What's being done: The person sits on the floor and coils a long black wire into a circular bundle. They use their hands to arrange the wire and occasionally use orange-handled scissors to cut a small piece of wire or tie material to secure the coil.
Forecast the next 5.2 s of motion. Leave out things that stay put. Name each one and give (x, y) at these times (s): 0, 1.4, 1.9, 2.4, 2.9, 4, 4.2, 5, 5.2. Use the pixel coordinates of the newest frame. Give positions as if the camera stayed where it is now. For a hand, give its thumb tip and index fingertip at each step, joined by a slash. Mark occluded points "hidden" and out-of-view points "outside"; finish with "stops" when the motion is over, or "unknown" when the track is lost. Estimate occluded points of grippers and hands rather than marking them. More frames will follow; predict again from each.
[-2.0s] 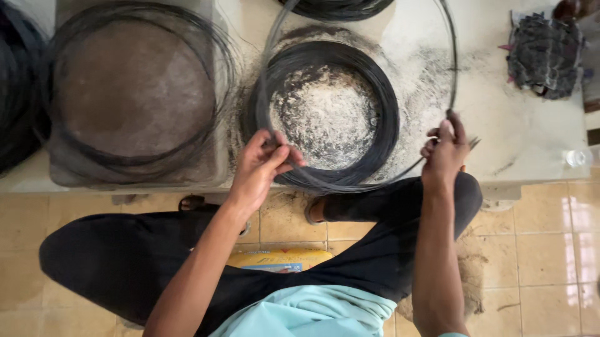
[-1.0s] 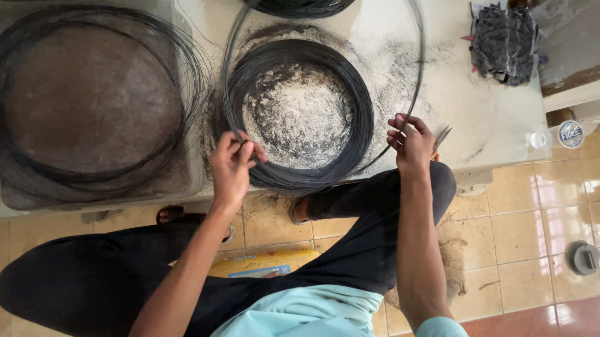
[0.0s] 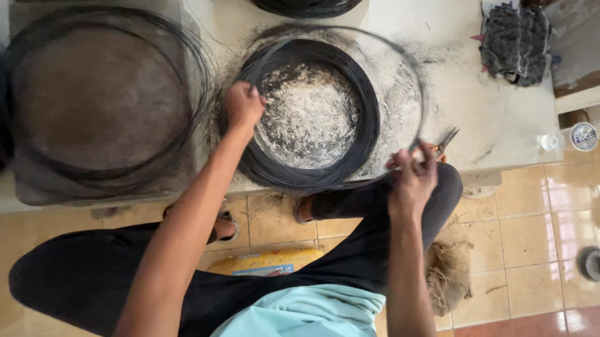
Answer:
thin loop of black wire strands: (336, 108) (324, 124) (318, 124) (320, 123) (328, 120) (321, 120) stops
left hand: (252, 87)/(253, 85) (325, 181)/(341, 175) (321, 192)/(335, 184) (317, 188)/(331, 180) (325, 186)/(337, 184) (320, 188)/(333, 185) (319, 185)/(329, 185) stops
right hand: (402, 151)/(419, 141) (360, 174)/(354, 173) (349, 177)/(349, 169) (356, 168)/(346, 171) (361, 172)/(349, 167) (364, 173)/(352, 171) (367, 168)/(350, 170) (355, 173)/(347, 172) (353, 176)/(346, 174)

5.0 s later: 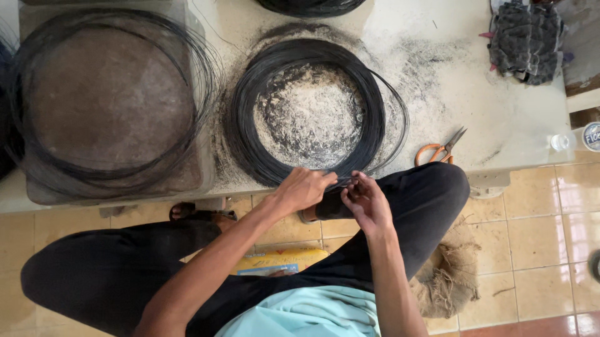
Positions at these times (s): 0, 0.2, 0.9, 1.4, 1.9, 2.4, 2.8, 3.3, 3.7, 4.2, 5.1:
thin loop of black wire strands: (328, 122) (327, 123) (329, 117) (331, 113) (359, 100) (325, 117) (332, 109) (331, 109) (330, 112) (329, 112) (325, 117)
left hand: (322, 185)/(331, 186) (322, 182)/(332, 184) (330, 182)/(335, 182) (280, 141)/(285, 137) (308, 171)/(306, 172) (337, 173)/(341, 169) (280, 161)/(287, 148) (317, 167)/(322, 164) (320, 172)/(323, 171) (318, 169)/(321, 169) (327, 176)/(330, 172)
right hand: (360, 175)/(352, 174) (357, 178)/(351, 175) (363, 174)/(356, 172) (365, 167)/(358, 168) (429, 161)/(422, 162) (361, 163)/(346, 167) (358, 158)/(351, 161) (339, 168)/(335, 162) (341, 169)/(338, 166) (371, 166)/(360, 170) (355, 169)/(350, 168)

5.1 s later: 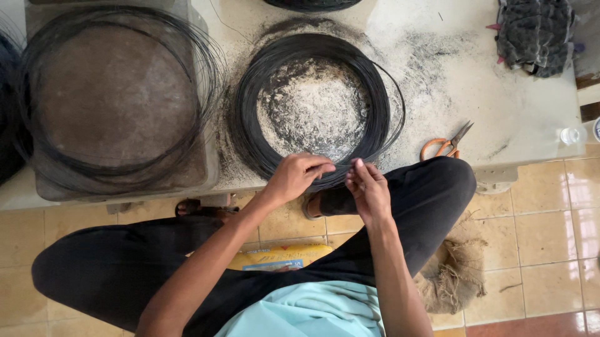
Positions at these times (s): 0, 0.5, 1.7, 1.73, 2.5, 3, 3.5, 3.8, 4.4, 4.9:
thin loop of black wire strands: (328, 110) (323, 113) (316, 112) (316, 112) (315, 109) (317, 110) (317, 111) (315, 110) stops
left hand: (331, 170)/(334, 166) (325, 161)/(323, 163) (336, 191)/(325, 183) (336, 190)/(324, 183) (332, 168)/(333, 159) (330, 171)/(321, 175) (329, 190)/(329, 177) (317, 186)/(334, 170) (334, 167)/(324, 162) (325, 174)/(323, 165)
right hand: (359, 163)/(354, 162) (350, 166)/(347, 166) (346, 168)/(346, 175) (346, 168)/(346, 175) (343, 167)/(341, 173) (344, 166)/(342, 172) (347, 166)/(343, 170) (347, 165)/(343, 169) (342, 164)/(338, 171) (345, 162)/(340, 165)

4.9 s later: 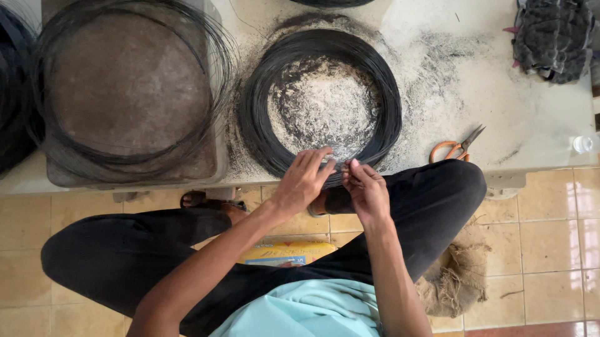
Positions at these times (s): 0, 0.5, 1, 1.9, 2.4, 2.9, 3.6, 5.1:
left hand: (334, 171)/(333, 163) (329, 184)/(327, 174) (337, 171)/(337, 167) (334, 181)/(330, 165) (329, 175)/(334, 168) (333, 179)/(331, 179) (335, 179)/(341, 168) (325, 182)/(328, 178)

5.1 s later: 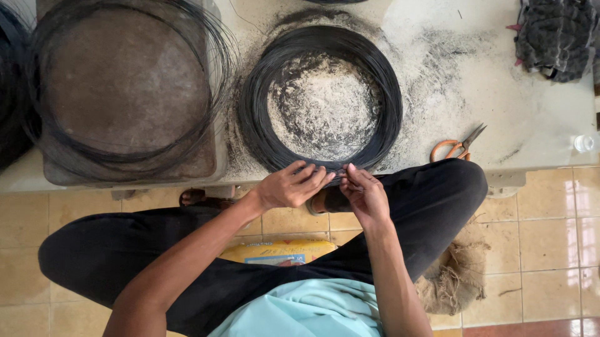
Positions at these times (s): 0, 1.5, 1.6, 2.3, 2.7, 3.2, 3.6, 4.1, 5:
thin loop of black wire strands: (323, 104) (333, 105) (340, 108) (250, 75) (136, 81) stops
left hand: (326, 181)/(329, 177) (323, 187)/(327, 178) (327, 198)/(328, 186) (221, 208)/(213, 173) (116, 177)/(119, 178) (124, 178)/(123, 174) (224, 205)/(238, 190) (299, 176)/(305, 170) (303, 179)/(306, 170)
right hand: (350, 166)/(347, 169) (409, 133)/(406, 125) (417, 140)/(415, 131) (324, 117)/(323, 104) (224, 101)/(223, 89) (219, 122)/(222, 108) (315, 172)/(319, 160) (321, 191)/(322, 171) (396, 122)/(404, 116)

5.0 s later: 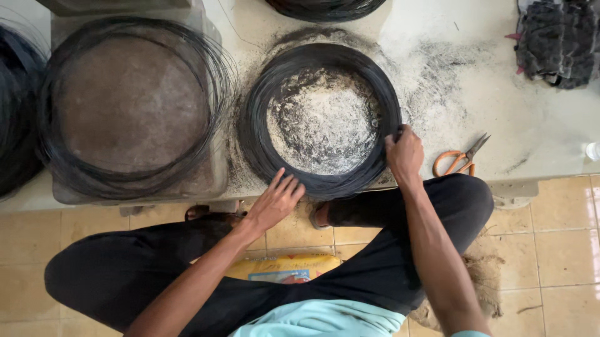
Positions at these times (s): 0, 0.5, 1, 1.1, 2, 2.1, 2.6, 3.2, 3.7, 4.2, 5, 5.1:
left hand: (297, 197)/(301, 188) (274, 138)/(275, 123) (290, 90)/(288, 73) (304, 58)/(297, 56) (235, 25)/(245, 43) (234, 28)/(245, 42) (235, 37)/(239, 37) (286, 79)/(273, 62) (287, 76)/(287, 58) (314, 70)/(319, 52) (339, 61)/(342, 50) (338, 53)/(338, 44)

